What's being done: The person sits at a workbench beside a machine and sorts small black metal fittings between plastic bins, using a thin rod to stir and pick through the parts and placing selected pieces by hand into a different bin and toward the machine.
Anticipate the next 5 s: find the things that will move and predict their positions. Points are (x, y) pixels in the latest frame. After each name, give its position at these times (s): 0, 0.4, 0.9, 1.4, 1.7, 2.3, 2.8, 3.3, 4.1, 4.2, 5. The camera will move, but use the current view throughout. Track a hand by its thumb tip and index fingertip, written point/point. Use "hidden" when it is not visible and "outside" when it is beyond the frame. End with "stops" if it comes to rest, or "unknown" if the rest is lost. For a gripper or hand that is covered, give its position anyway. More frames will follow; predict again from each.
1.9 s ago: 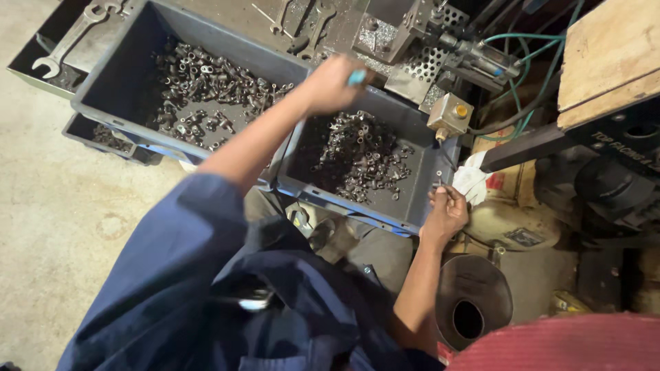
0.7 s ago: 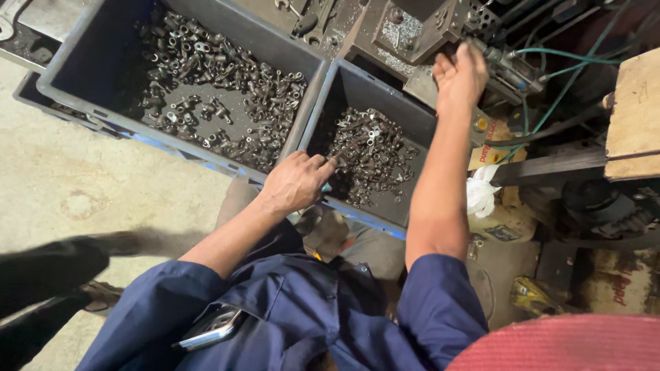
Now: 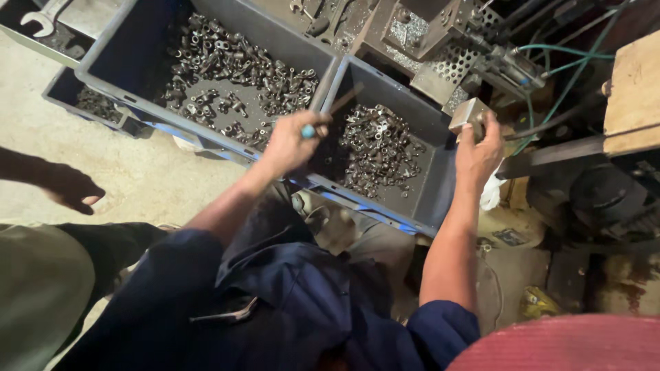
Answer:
thin metal rod with blue handle: (332, 109) (264, 49) (249, 85) (239, 80) (236, 80) (362, 147) (351, 104) (351, 124) (444, 42) (458, 36) (338, 161)
small black metal fitting: hidden hidden hidden hidden hidden (371, 158) (468, 164) (456, 198) (450, 188) (449, 187) (447, 163)
left hand: (322, 132)/(326, 120) (256, 74)/(259, 74) (252, 98)/(248, 102) (241, 101)/(237, 103) (237, 98)/(234, 99) (346, 184)/(354, 167) (348, 161)/(369, 133) (326, 178)/(351, 132) (430, 44)/(434, 38) (443, 30)/(446, 26) (321, 167)/(334, 154)
right hand: (468, 127)/(489, 112) (421, 193)/(446, 181) (413, 193)/(428, 181) (424, 193)/(441, 181) (415, 184)/(435, 168) (373, 164)/(369, 153) (457, 172)/(496, 163) (448, 195)/(463, 192) (450, 197)/(457, 197) (449, 196)/(455, 195) (455, 168)/(457, 166)

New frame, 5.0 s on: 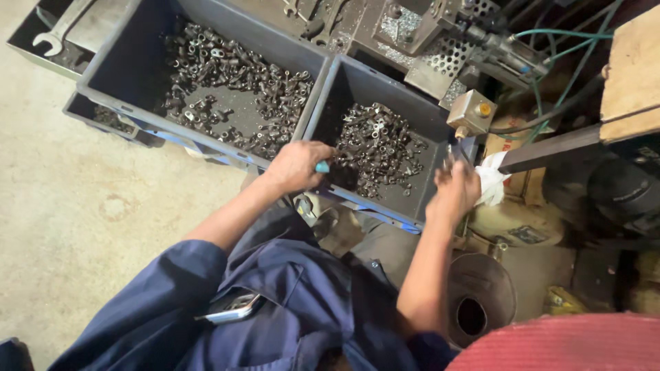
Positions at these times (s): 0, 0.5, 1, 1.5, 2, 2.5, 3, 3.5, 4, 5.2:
thin metal rod with blue handle: (336, 162) (343, 163) (344, 161) (346, 161) (346, 161) (346, 158) (339, 135) (324, 118) (328, 118) (228, 85)
small black metal fitting: (450, 160) (451, 46) (475, 54) (471, 47) (464, 34) hidden hidden hidden hidden hidden
left hand: (320, 168)/(332, 155) (325, 184)/(340, 154) (328, 179)/(342, 154) (328, 178)/(342, 154) (328, 179)/(341, 154) (329, 181)/(343, 155) (326, 170)/(337, 141) (320, 142)/(318, 124) (323, 145)/(326, 127) (228, 116)/(228, 114)
right hand: (459, 164)/(461, 162) (464, 32)/(460, 35) (478, 57)/(483, 52) (478, 44)/(482, 40) (478, 20)/(479, 23) (477, 96)/(490, 85) (448, 125)/(456, 115) (345, 138)/(353, 116) (403, 179)/(414, 161) (400, 187)/(412, 175)

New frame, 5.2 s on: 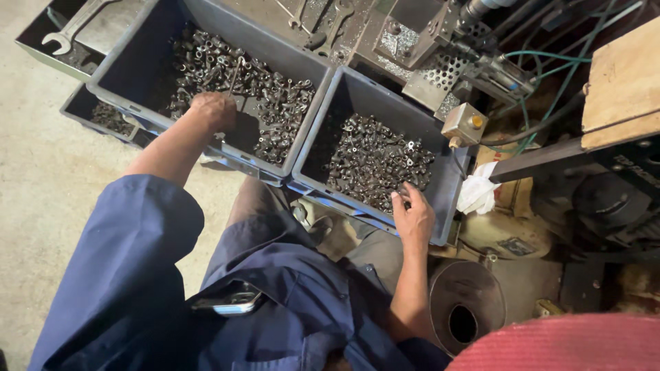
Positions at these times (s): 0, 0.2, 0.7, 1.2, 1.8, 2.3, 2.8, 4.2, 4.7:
thin metal rod with blue handle: (231, 91) (233, 88) (340, 112) (366, 141) (349, 136) (405, 86) (459, 43) (339, 162) (339, 160)
small black metal fitting: hidden hidden (365, 164) (377, 193) (445, 190) (446, 195) (433, 189) (456, 55) hidden
left hand: (229, 120)/(229, 118) (235, 120)/(237, 116) (359, 160)/(361, 153) (353, 186)/(363, 172) (325, 178)/(343, 136) (382, 92)/(389, 81) (443, 42)/(443, 39) (321, 189)/(336, 156) (321, 187)/(336, 153)
right hand: (395, 194)/(406, 183) (395, 193)/(407, 182) (371, 176)/(371, 157) (376, 196)/(379, 185) (444, 198)/(450, 194) (450, 199)/(456, 198) (437, 200)/(443, 193) (470, 46)/(469, 44) (459, 71)/(465, 61)

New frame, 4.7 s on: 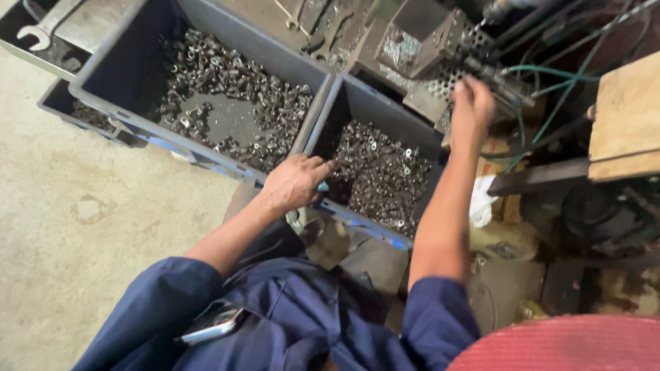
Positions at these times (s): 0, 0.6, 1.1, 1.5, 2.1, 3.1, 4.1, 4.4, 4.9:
thin metal rod with blue handle: (336, 168) (302, 112) (211, 89) (206, 89) (212, 79) (343, 143) (342, 161) (351, 152) (453, 53)
small black metal fitting: hidden hidden hidden hidden hidden (359, 184) (435, 206) (437, 202) (432, 201)
left hand: (317, 195)/(333, 162) (300, 129)/(305, 113) (215, 99)/(211, 104) (210, 104)/(206, 105) (216, 110)/(214, 102) (354, 180)/(354, 176) (325, 179)/(339, 153) (340, 158)/(348, 145) (435, 47)/(437, 41)
right hand: (459, 81)/(465, 70) (451, 159)/(476, 145) (427, 209)/(441, 201) (425, 210)/(437, 202) (423, 208)/(434, 200) (355, 187)/(365, 169) (430, 213)/(439, 201) (434, 210)/(446, 199) (429, 212)/(436, 209)

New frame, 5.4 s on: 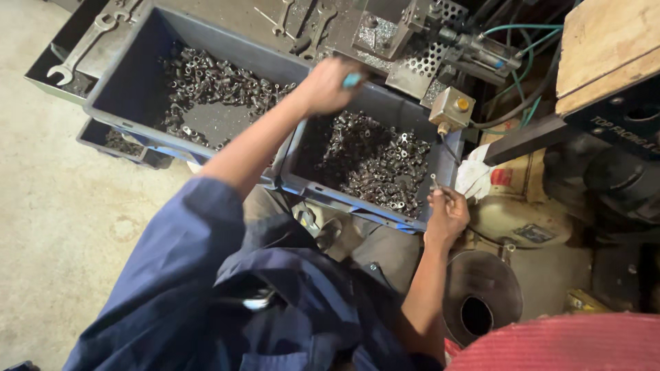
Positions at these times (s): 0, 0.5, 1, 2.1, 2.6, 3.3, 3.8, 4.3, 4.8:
thin metal rod with blue handle: (366, 78) (341, 165) (345, 162) (287, 99) (261, 92) (256, 116) (258, 122) (257, 115) (276, 118)
small black metal fitting: (434, 184) (433, 65) (440, 41) hidden hidden hidden hidden hidden hidden
left hand: (362, 85)/(367, 78) (324, 190)/(335, 161) (326, 189)/(338, 159) (297, 110)/(295, 98) (260, 116)/(258, 119) (264, 139)/(256, 133) (263, 141)/(255, 138) (269, 139)/(255, 131) (292, 142)/(297, 134)
right hand: (439, 191)/(444, 188) (442, 61)/(445, 60) (449, 21)/(451, 21) (436, 150)/(446, 136) (412, 143)/(430, 120) (400, 195)/(413, 182) (399, 193)/(410, 181) (401, 194)/(412, 182) (361, 179)/(364, 160)

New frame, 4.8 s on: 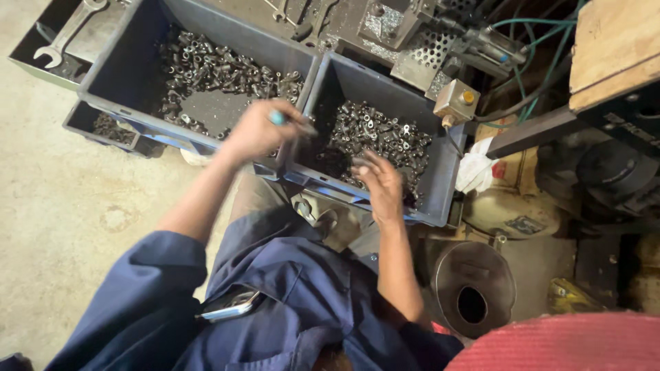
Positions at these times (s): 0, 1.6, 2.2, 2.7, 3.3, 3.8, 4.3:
thin metal rod with blue handle: (278, 107) hidden (336, 157) (340, 156) stops
small black metal fitting: (308, 129) (434, 175) (423, 79) (441, 62) (462, 50) (444, 37) hidden
right hand: (362, 171)/(365, 151) (428, 182)/(439, 175) (431, 76)/(434, 73) (454, 51)/(451, 49) (463, 47)/(462, 41) (453, 23)/(454, 24) (448, 62)/(461, 48)

